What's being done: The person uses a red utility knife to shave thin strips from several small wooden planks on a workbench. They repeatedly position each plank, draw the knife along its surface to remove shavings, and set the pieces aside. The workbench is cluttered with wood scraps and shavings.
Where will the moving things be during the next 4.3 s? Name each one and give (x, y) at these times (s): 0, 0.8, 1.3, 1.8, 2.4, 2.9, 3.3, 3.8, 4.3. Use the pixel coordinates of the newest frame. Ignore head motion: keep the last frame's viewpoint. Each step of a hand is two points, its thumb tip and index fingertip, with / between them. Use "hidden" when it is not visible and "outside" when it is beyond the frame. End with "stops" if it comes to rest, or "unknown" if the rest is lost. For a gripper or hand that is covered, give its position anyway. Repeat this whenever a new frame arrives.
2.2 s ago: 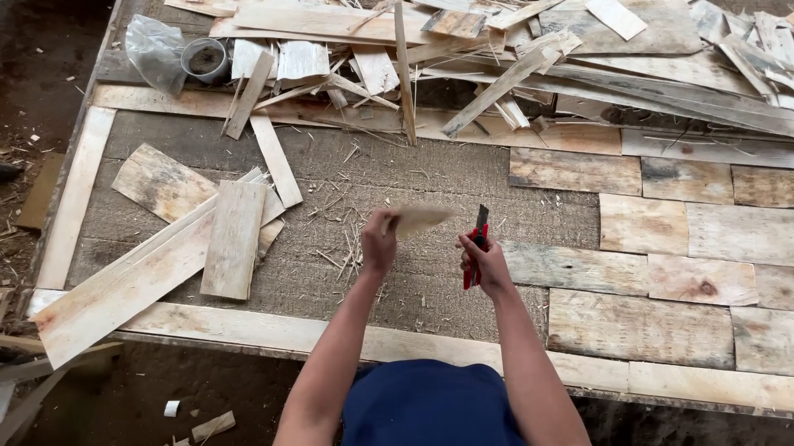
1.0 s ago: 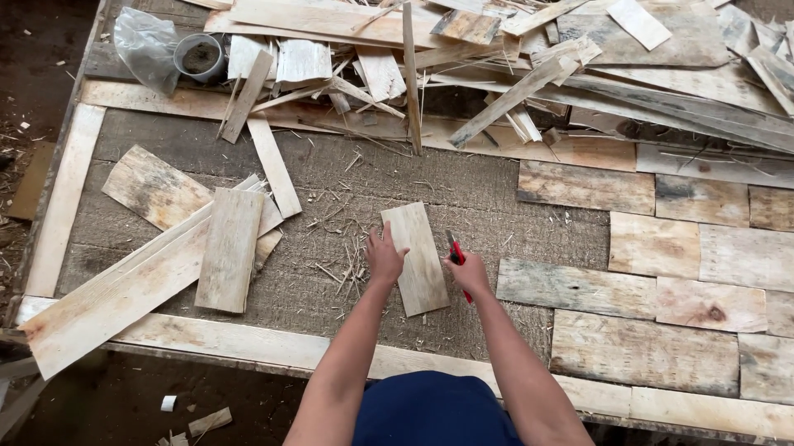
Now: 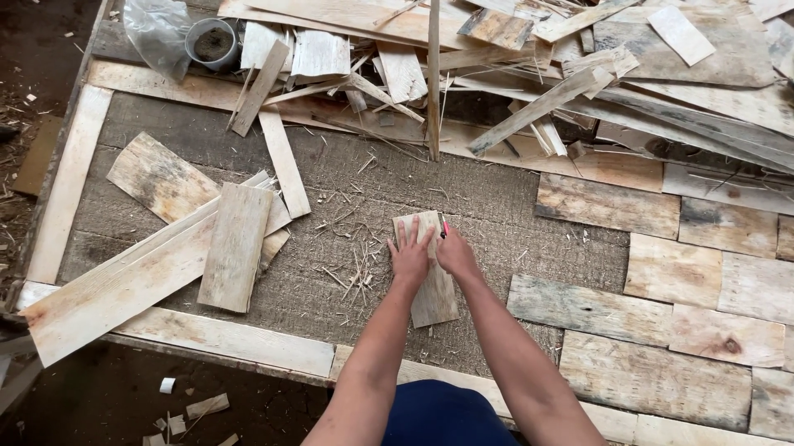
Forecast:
red utility knife: (447, 235) (447, 254) (452, 271) (453, 274) (456, 294) (461, 317) (464, 339) (480, 351) (483, 361)
small pale wooden plank: (426, 269) (425, 268) (425, 269) (426, 269) (424, 269) (425, 271) (427, 271) (409, 277) (404, 288)
left hand: (433, 263)/(432, 230) (435, 264)/(433, 231) (435, 265)/(433, 230) (440, 278)/(435, 246) (440, 278)/(435, 245) (440, 279)/(435, 246) (439, 279)/(435, 247) (418, 286)/(396, 248) (404, 285)/(394, 261)
right hand: (436, 240)/(445, 243) (433, 264)/(445, 266) (441, 283)/(450, 284) (444, 283)/(451, 285) (444, 307)/(454, 307) (453, 331)/(460, 329) (454, 348)/(462, 352) (465, 344)/(469, 349) (469, 356)/(470, 355)

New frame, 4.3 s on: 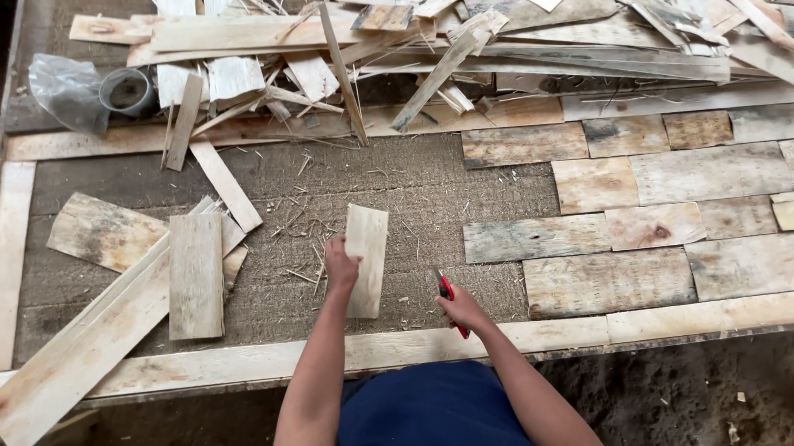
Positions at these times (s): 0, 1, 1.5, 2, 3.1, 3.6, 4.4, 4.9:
red utility knife: (450, 300) (440, 304) (459, 306) (485, 297) (474, 254) (481, 252) stops
small pale wooden plank: (365, 261) (372, 294) (374, 285) (396, 250) (407, 244) (412, 244) stops
left hand: (365, 259)/(348, 239) (362, 331)/(366, 272) (365, 320)/(364, 261) (389, 285)/(387, 231) (376, 275)/(355, 247) (377, 273)/(361, 248) stops
right hand: (436, 299)/(439, 299) (419, 299)/(430, 302) (438, 300)/(446, 298) (467, 295)/(471, 292) (460, 263)/(461, 257) (467, 258)/(467, 254) stops

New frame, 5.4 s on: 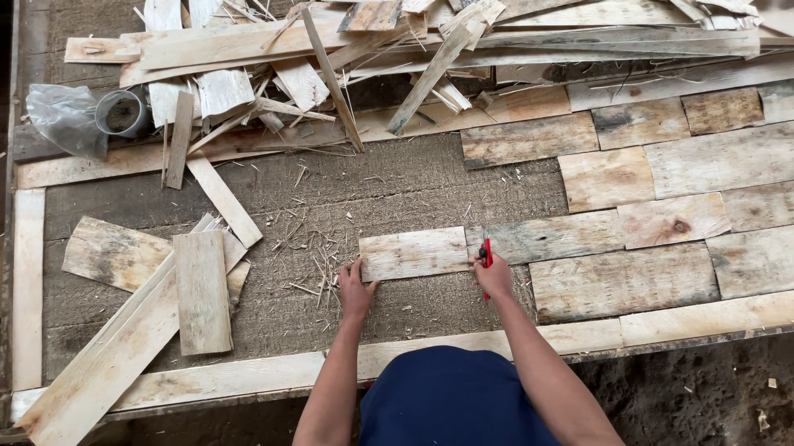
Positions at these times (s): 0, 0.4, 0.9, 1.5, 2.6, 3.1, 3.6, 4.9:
red utility knife: (486, 258) (481, 262) (472, 262) (414, 299) (380, 300) (397, 292) (406, 287) (376, 225)
small pale wooden plank: (414, 253) (415, 257) (416, 256) (368, 269) (332, 273) (359, 274) (362, 275) (365, 265)
left hand: (380, 285)/(363, 260) (376, 286)/(360, 262) (382, 273)/(386, 270) (342, 290)/(349, 276) (302, 296)/(311, 283) (351, 298)/(337, 266) (353, 283)/(339, 257) (373, 256)/(367, 228)
right hand: (474, 267)/(473, 261) (464, 264)/(468, 261) (458, 252)/(458, 254) (393, 301)/(400, 294) (358, 303)/(367, 296) (378, 295)/(387, 290) (389, 290)/(394, 284) (356, 225)/(373, 230)

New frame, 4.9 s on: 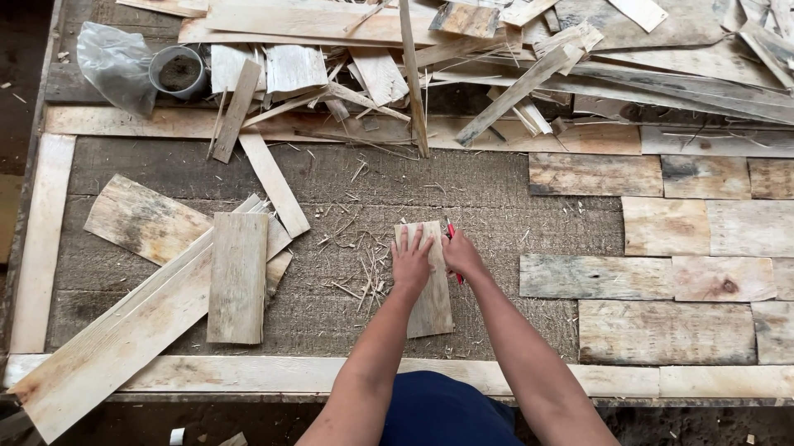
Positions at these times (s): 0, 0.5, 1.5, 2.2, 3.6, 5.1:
right hand: (434, 240)/(445, 246) (428, 242)/(438, 246) (430, 243)/(441, 248) (432, 243)/(442, 247) (431, 243)/(441, 248) (435, 265)/(443, 269)

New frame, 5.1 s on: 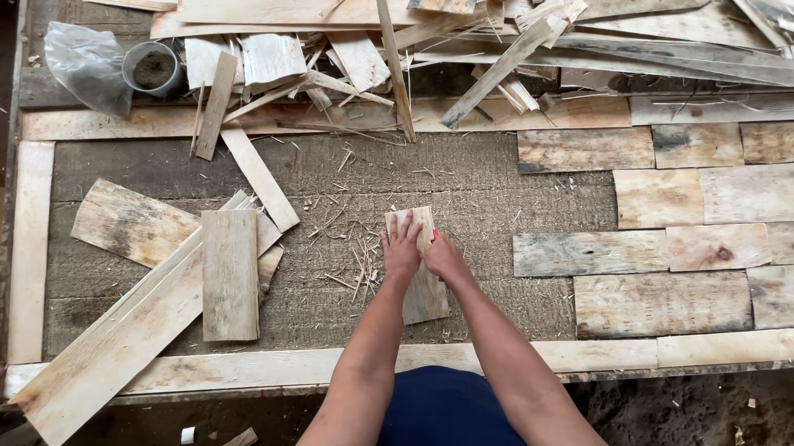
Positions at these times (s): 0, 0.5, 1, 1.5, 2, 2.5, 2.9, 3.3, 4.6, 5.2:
red utility knife: (437, 240) (437, 255) (440, 258) (441, 265) (443, 277) (445, 277) (445, 284) (447, 297) (452, 322) (453, 332)
left hand: (419, 256)/(421, 226) (422, 256)/(421, 225) (426, 269)/(425, 242) (427, 273)/(427, 242) (426, 275)/(426, 242) (427, 292)/(431, 259) stops
right hand: (423, 249)/(432, 253) (423, 264)/(434, 267) (424, 265)/(433, 269) (432, 272)/(440, 275) (433, 283)/(444, 284) (432, 284)/(443, 284) (435, 290)/(447, 288) (438, 304)/(448, 302) (443, 329)/(450, 330) (446, 342)/(452, 343)

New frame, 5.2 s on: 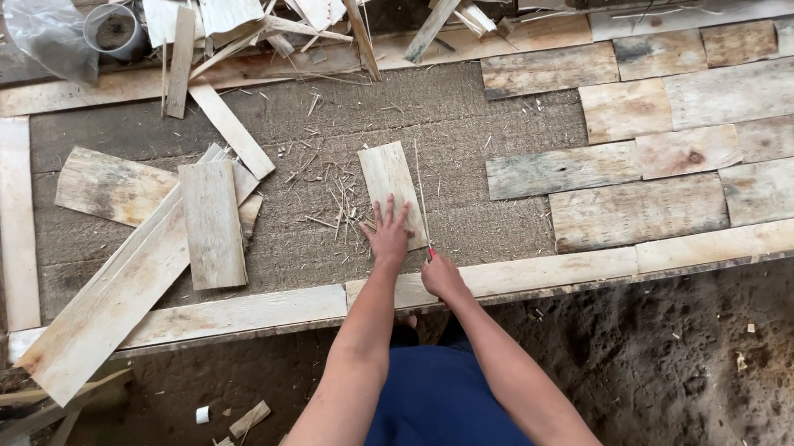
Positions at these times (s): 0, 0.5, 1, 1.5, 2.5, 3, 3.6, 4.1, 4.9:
red utility knife: (432, 254) (446, 255) (442, 222) (397, 231) (414, 236) (453, 208) (426, 193) (348, 200) (448, 196)
small pale wooden plank: (393, 198) (384, 205) (382, 211) (382, 211) (384, 210) (449, 177) (423, 165) (334, 188) (382, 196)
long thin wood sliver: (422, 192) (422, 192) (438, 192) (373, 198) (276, 197) stops
left hand: (414, 234)/(409, 204) (402, 243)/(393, 213) (360, 249)/(366, 241) (374, 228)/(379, 224) (369, 246)/(369, 238) (358, 260)/(364, 254) (328, 279)/(332, 271) (310, 283)/(313, 274) (359, 188)/(361, 186)
right hand: (425, 262)/(433, 266) (433, 263)/(438, 270) (430, 236)/(439, 238) (377, 238)/(384, 235) (393, 240)/(402, 239) (439, 220)/(445, 210) (411, 208)/(413, 202) (337, 213)/(338, 203) (424, 185)/(427, 190)

